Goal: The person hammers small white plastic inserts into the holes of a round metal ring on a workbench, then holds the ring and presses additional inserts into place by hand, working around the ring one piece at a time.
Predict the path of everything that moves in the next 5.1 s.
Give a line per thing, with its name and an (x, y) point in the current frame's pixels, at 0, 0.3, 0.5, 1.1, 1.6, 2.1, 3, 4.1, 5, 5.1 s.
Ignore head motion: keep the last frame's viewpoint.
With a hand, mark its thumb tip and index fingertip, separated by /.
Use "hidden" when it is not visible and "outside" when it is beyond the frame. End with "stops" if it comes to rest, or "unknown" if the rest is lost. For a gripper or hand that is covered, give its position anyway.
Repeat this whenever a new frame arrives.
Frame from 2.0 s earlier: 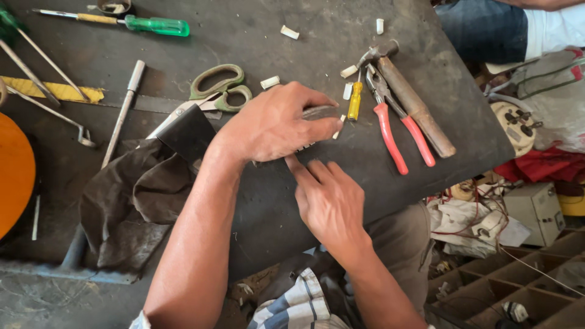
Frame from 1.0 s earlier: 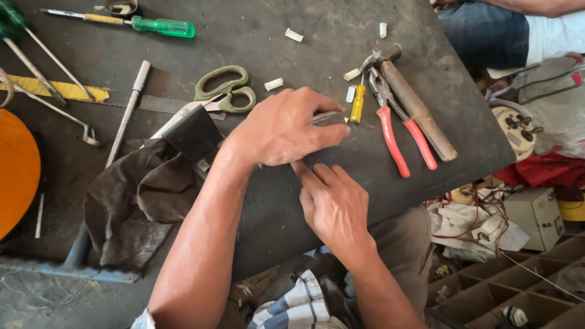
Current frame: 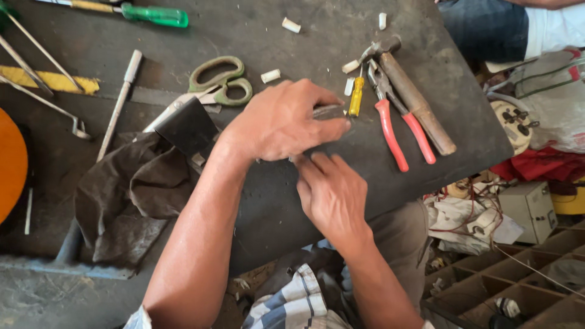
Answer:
round slotted metal ring (stator): (301, 127) (301, 128) (298, 123) (299, 125) (302, 126) (306, 117) (302, 122) stops
left hand: (336, 126)/(330, 111) (337, 126)/(330, 110) (334, 122)/(327, 109) (341, 124)/(331, 106) (341, 125)/(331, 107) (338, 106)/(336, 63) (340, 117)/(330, 91) (346, 116)/(346, 106) (331, 111)/(330, 95) (326, 128)/(344, 118)
right hand: (302, 178)/(295, 156) (302, 177)/(295, 157) (302, 176)/(293, 152) (310, 179)/(301, 155) (307, 179)/(300, 156) (350, 159)/(339, 135) (320, 172)/(307, 145) (315, 169)/(309, 157) (310, 169)/(302, 153) (313, 171)/(302, 150)

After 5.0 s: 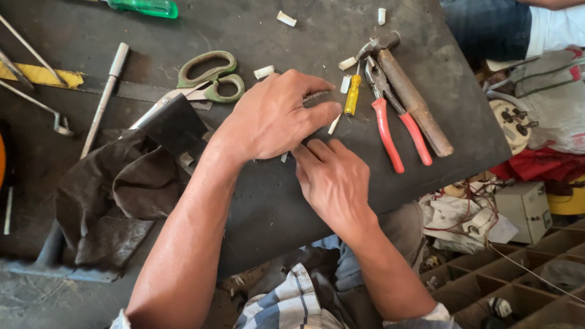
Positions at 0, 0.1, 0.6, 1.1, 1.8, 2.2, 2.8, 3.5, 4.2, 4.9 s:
left hand: (327, 109)/(325, 92) (321, 126)/(340, 116) (327, 110)/(325, 98) (325, 128)/(339, 111) (321, 130)/(340, 108) (325, 113)/(324, 100) (326, 117)/(335, 105) (327, 110)/(325, 90) (324, 112)/(322, 93) (321, 123)/(332, 113)

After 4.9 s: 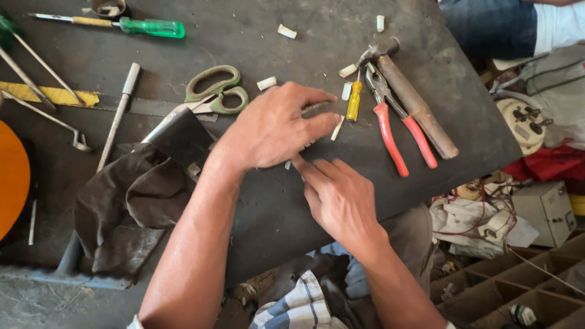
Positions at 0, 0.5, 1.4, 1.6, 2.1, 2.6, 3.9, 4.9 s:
left hand: (324, 130)/(335, 119) (324, 118)/(324, 101) (327, 121)/(329, 104) (318, 124)/(324, 105) (320, 122)/(326, 99) (318, 124)/(326, 106) (322, 128)/(332, 113) (326, 120)/(326, 101)
right hand: (307, 178)/(293, 154) (302, 172)/(292, 154) (300, 179)/(286, 158) (298, 180)/(284, 156) (299, 180)/(286, 159) (302, 183)/(286, 157) (304, 178)/(292, 157) (329, 184)/(310, 157)

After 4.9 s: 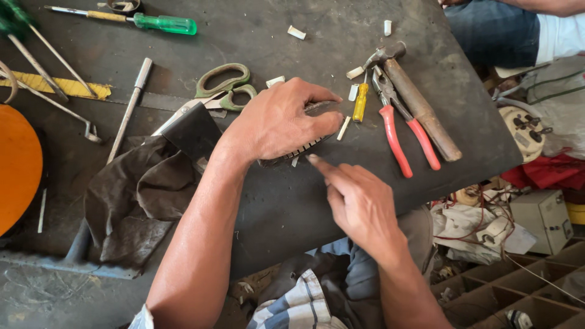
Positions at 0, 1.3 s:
left hand: (333, 120)/(333, 102) (346, 129)/(341, 98)
right hand: (332, 184)/(315, 157) (320, 179)/(304, 152)

